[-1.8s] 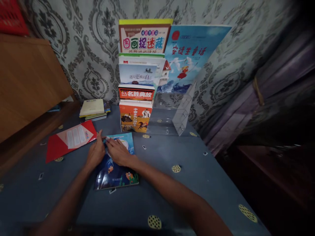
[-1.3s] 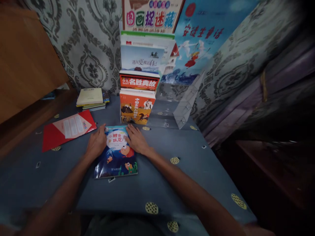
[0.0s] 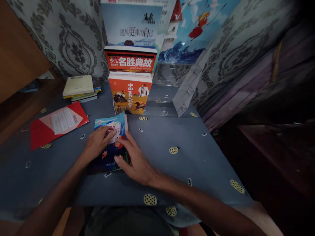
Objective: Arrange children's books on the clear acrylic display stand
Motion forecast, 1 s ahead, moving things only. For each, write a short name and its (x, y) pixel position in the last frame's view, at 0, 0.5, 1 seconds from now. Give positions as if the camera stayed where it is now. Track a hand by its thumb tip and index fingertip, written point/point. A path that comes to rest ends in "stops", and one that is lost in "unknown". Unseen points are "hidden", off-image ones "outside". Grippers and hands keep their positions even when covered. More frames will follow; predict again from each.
right hand: (114, 158)/(115, 139) (93, 178)/(95, 147) (121, 160)/(123, 140)

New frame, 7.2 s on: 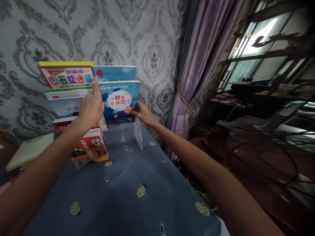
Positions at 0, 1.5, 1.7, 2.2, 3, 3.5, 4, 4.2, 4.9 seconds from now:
blue carp storybook: (119, 103) (119, 107) (120, 108) stops
left hand: (106, 100)/(98, 80) (101, 109)/(104, 111) (100, 108)/(104, 110) (101, 109)/(104, 113) (60, 173)/(67, 168) (24, 191)/(9, 191) (38, 218)/(28, 205) (57, 234)/(54, 209) (63, 218)/(65, 197)
right hand: (133, 111)/(132, 106) (117, 119)/(113, 119) (121, 119)/(114, 119) (122, 122)/(115, 122) (108, 178)/(103, 182) (83, 195)/(76, 203) (85, 196)/(76, 204) (78, 201)/(70, 206) outside/(62, 211)

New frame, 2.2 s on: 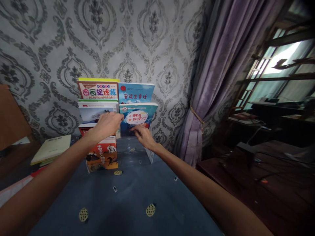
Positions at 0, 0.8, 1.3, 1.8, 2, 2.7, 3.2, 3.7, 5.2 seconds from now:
red hidden-picture puzzle book: (17, 187) (17, 187) (3, 206) (4, 229) outside outside outside outside hidden
left hand: (120, 119)/(122, 122) (75, 174)/(81, 170) (40, 187)/(28, 184) (48, 217)/(41, 201) outside/(63, 210) (70, 222)/(74, 200) (47, 208)/(51, 196) outside/(57, 220) unknown
right hand: (136, 132)/(129, 132) (118, 187)/(112, 191) (92, 202)/(84, 208) (93, 203)/(84, 210) (88, 207)/(80, 210) outside/(72, 214) outside/(71, 219) outside/(72, 218) (113, 196)/(112, 184)

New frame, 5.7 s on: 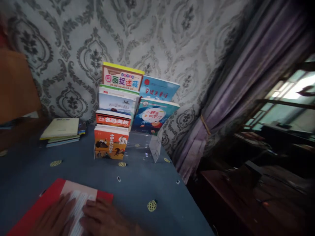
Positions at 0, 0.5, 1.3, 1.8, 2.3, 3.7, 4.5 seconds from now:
red hidden-picture puzzle book: (66, 213) (65, 230) (69, 227) (68, 225) (61, 219) outside outside
right hand: (86, 231)/(83, 217) (71, 205)/(60, 194) (67, 191)/(53, 187) (60, 194)/(53, 185) outside outside/(60, 224) outside

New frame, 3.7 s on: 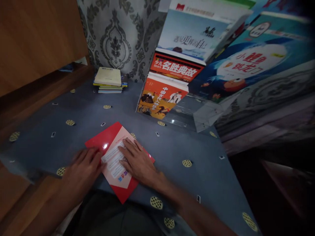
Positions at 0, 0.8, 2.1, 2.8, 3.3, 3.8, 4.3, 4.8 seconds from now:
red hidden-picture puzzle book: (118, 159) (124, 161) (134, 149) stops
left hand: (105, 164)/(104, 157) (124, 189)/(131, 174) (118, 139)/(123, 131) (119, 139)/(122, 133) (148, 161)/(152, 149) (141, 169)/(147, 157) (126, 143)/(123, 130) (125, 142)/(124, 127)
right hand: (119, 162)/(118, 148) (146, 198)/(138, 166) (117, 135)/(114, 128) (141, 130)/(138, 122) (147, 131)/(141, 124) (143, 139)/(140, 129) (132, 146)/(128, 136) (138, 140)/(140, 130)

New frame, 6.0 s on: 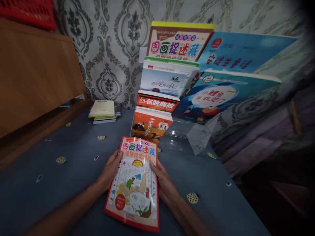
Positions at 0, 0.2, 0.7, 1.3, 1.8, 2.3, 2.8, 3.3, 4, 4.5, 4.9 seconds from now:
red hidden-picture puzzle book: (135, 180) (134, 185) (134, 184) (135, 183) (136, 180) (138, 177) (137, 176) (137, 177) (138, 176) (143, 172) (161, 161)
left hand: (126, 150)/(126, 153) (124, 152)/(122, 147) (128, 161)/(128, 151) (145, 183)/(150, 164) (136, 167)/(134, 148) (126, 155)/(123, 144) (123, 153)/(121, 145) (124, 154)/(121, 144) (123, 154)/(121, 143) (125, 151)/(122, 138) (138, 149)/(139, 141)
right hand: (147, 162)/(145, 157) (147, 163)/(143, 159) (149, 160)/(140, 161) (150, 156)/(139, 159) (152, 160)/(145, 160) (154, 157)/(147, 157) (153, 156)/(146, 156) (153, 156)/(145, 156) (154, 157)/(147, 156) (165, 158)/(155, 157) (194, 163)/(174, 156)

